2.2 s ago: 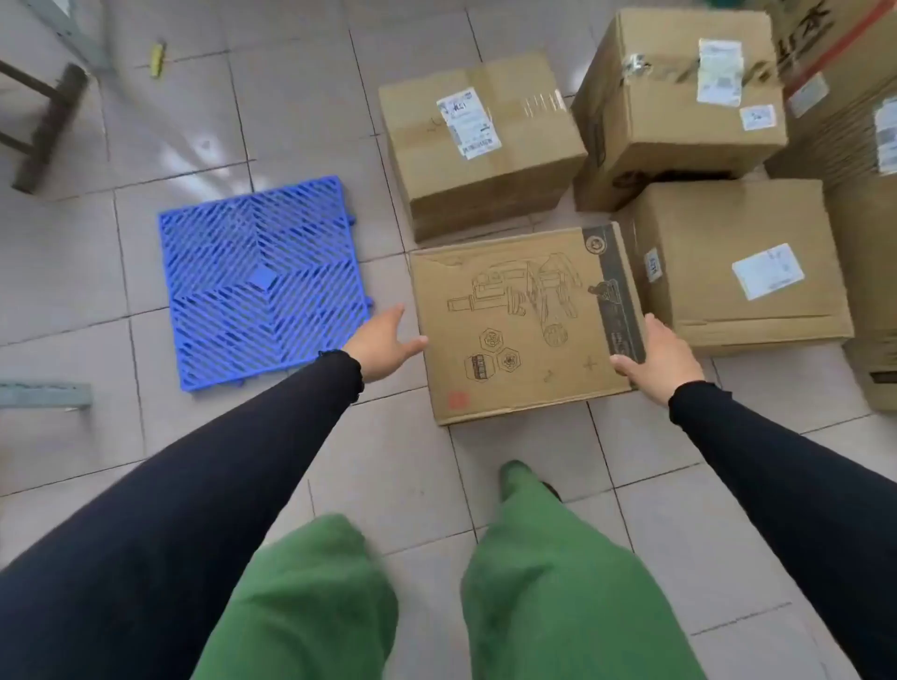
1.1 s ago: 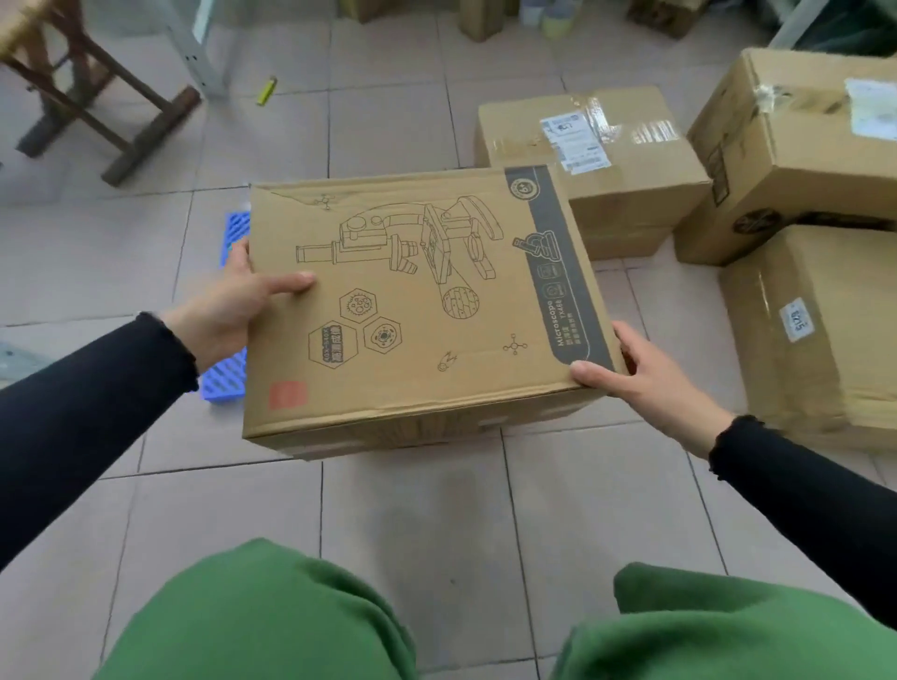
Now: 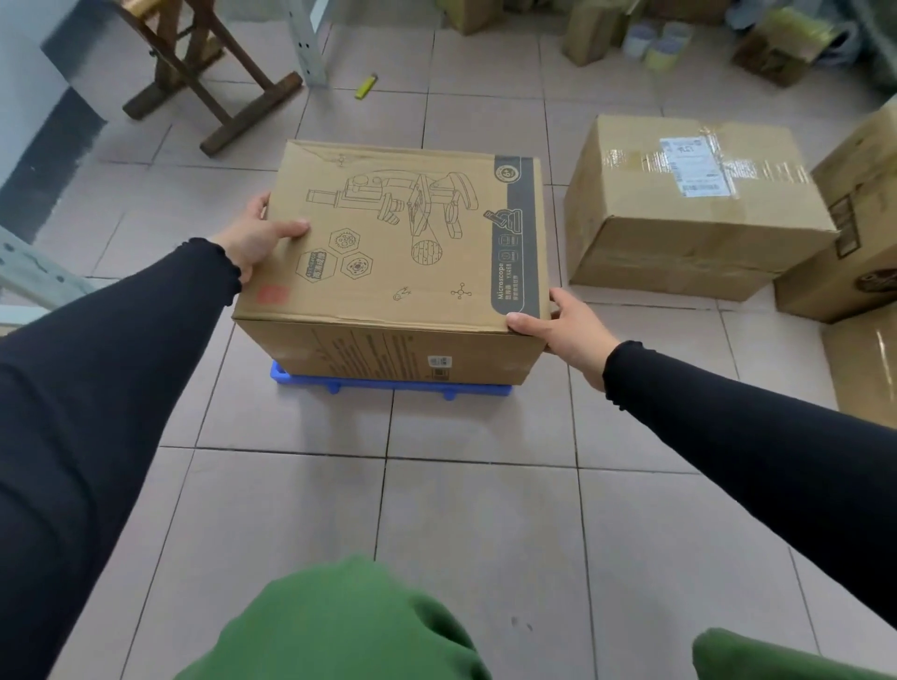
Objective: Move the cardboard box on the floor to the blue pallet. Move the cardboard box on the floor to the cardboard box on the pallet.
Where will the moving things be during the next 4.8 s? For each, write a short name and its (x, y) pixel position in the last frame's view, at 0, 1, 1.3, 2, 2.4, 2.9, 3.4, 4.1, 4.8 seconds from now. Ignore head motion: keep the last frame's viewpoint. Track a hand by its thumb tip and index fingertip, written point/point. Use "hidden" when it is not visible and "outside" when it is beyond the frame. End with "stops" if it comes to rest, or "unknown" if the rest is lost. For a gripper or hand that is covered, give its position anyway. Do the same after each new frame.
creased cardboard box with white label: (865, 362) (865, 362) (865, 362) (865, 362) outside outside (808, 213) (380, 161) (390, 176)
left hand: (310, 227)/(287, 200) (641, 224)/(638, 169) (810, 281)/(802, 229) outside outside outside (754, 153)/(678, 80) (259, 83)/(211, 60) (278, 111)/(219, 36)
right hand: (506, 315)/(523, 293) (808, 324)/(843, 277) outside outside outside outside outside (528, 187)/(560, 152) (558, 186)/(597, 153)

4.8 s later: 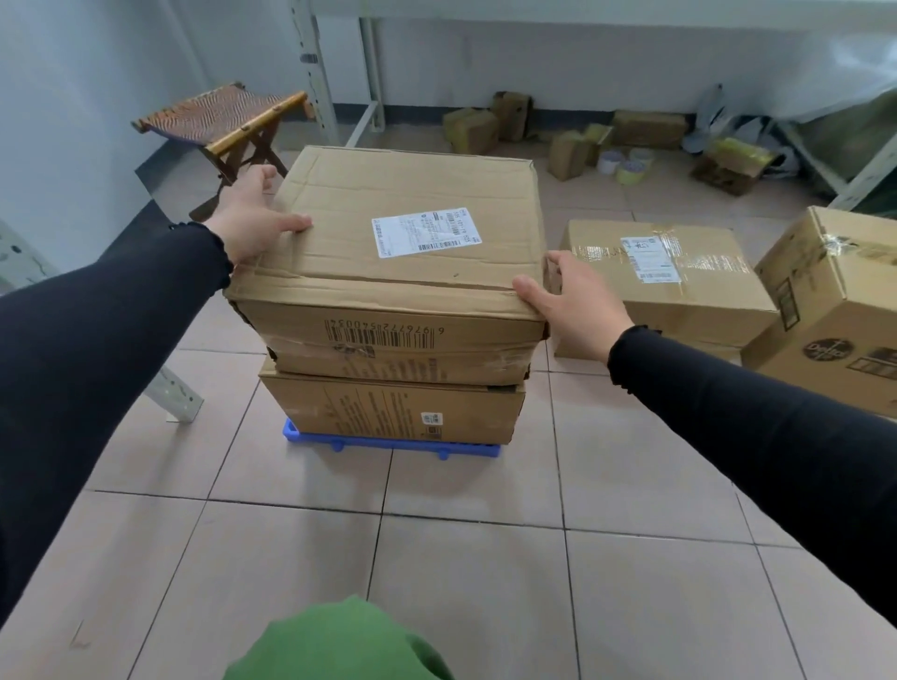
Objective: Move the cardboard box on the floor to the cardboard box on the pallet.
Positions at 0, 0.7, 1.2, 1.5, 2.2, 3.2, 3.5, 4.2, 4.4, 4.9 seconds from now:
creased cardboard box with white label: (395, 266) (387, 294) stops
taped cardboard box with shipping label: (666, 287) (666, 287) (666, 287) (663, 281) (689, 29) (379, 173) (375, 178) (372, 201) stops
left hand: (312, 223)/(276, 176) (614, 206)/(598, 169) (616, 281)/(578, 270) (624, 269)/(584, 262) outside (240, 47)/(225, 75) (246, 67)/(213, 83) (723, 40)/outside (836, 117)/(814, 63) (880, 284)/(831, 255)
right hand: (514, 274)/(548, 251) (749, 287)/(767, 264) (737, 317)/(775, 299) (738, 315)/(756, 306) (891, 67)/outside (557, 196)/(583, 150) (546, 217)/(575, 176) (831, 178)/(865, 129) outside outside

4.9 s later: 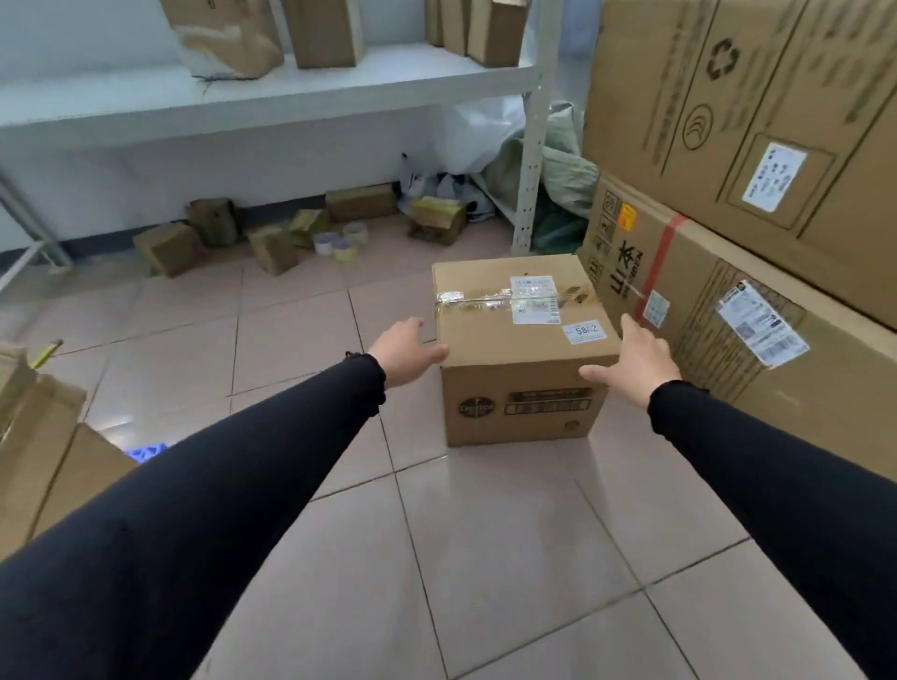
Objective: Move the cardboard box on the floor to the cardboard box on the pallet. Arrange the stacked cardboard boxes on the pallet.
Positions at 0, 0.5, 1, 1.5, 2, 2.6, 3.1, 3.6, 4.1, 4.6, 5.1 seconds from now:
creased cardboard box with white label: (31, 442) (31, 442) (31, 442) (31, 442) (31, 442) (31, 442) (31, 442) (31, 442) (31, 442) (31, 442) outside
taped cardboard box with shipping label: (8, 379) (8, 379) (8, 379) (8, 379) (8, 379) (8, 379) (8, 379) (8, 379) outside outside outside
Dettol cardboard box: (521, 348) (516, 347) (400, 284) outside hidden hidden outside outside outside stops
left hand: (448, 346)/(419, 321) (466, 342)/(452, 343) (282, 237)/(286, 261) unknown
right hand: (578, 370)/(625, 321) (563, 395)/(588, 368) (474, 288)/(502, 255) outside unknown

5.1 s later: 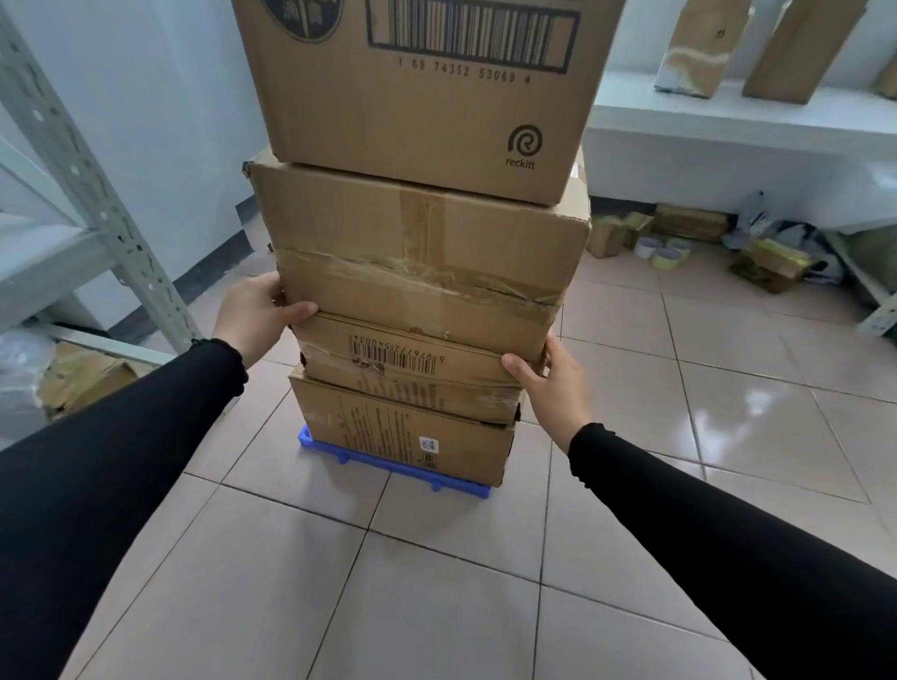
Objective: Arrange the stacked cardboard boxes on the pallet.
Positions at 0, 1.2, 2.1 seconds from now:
left hand: (316, 305)/(315, 283) (314, 317)/(297, 281) (333, 385)/(313, 359)
right hand: (507, 356)/(518, 330) (497, 372)/(563, 326) (487, 418)/(505, 399)

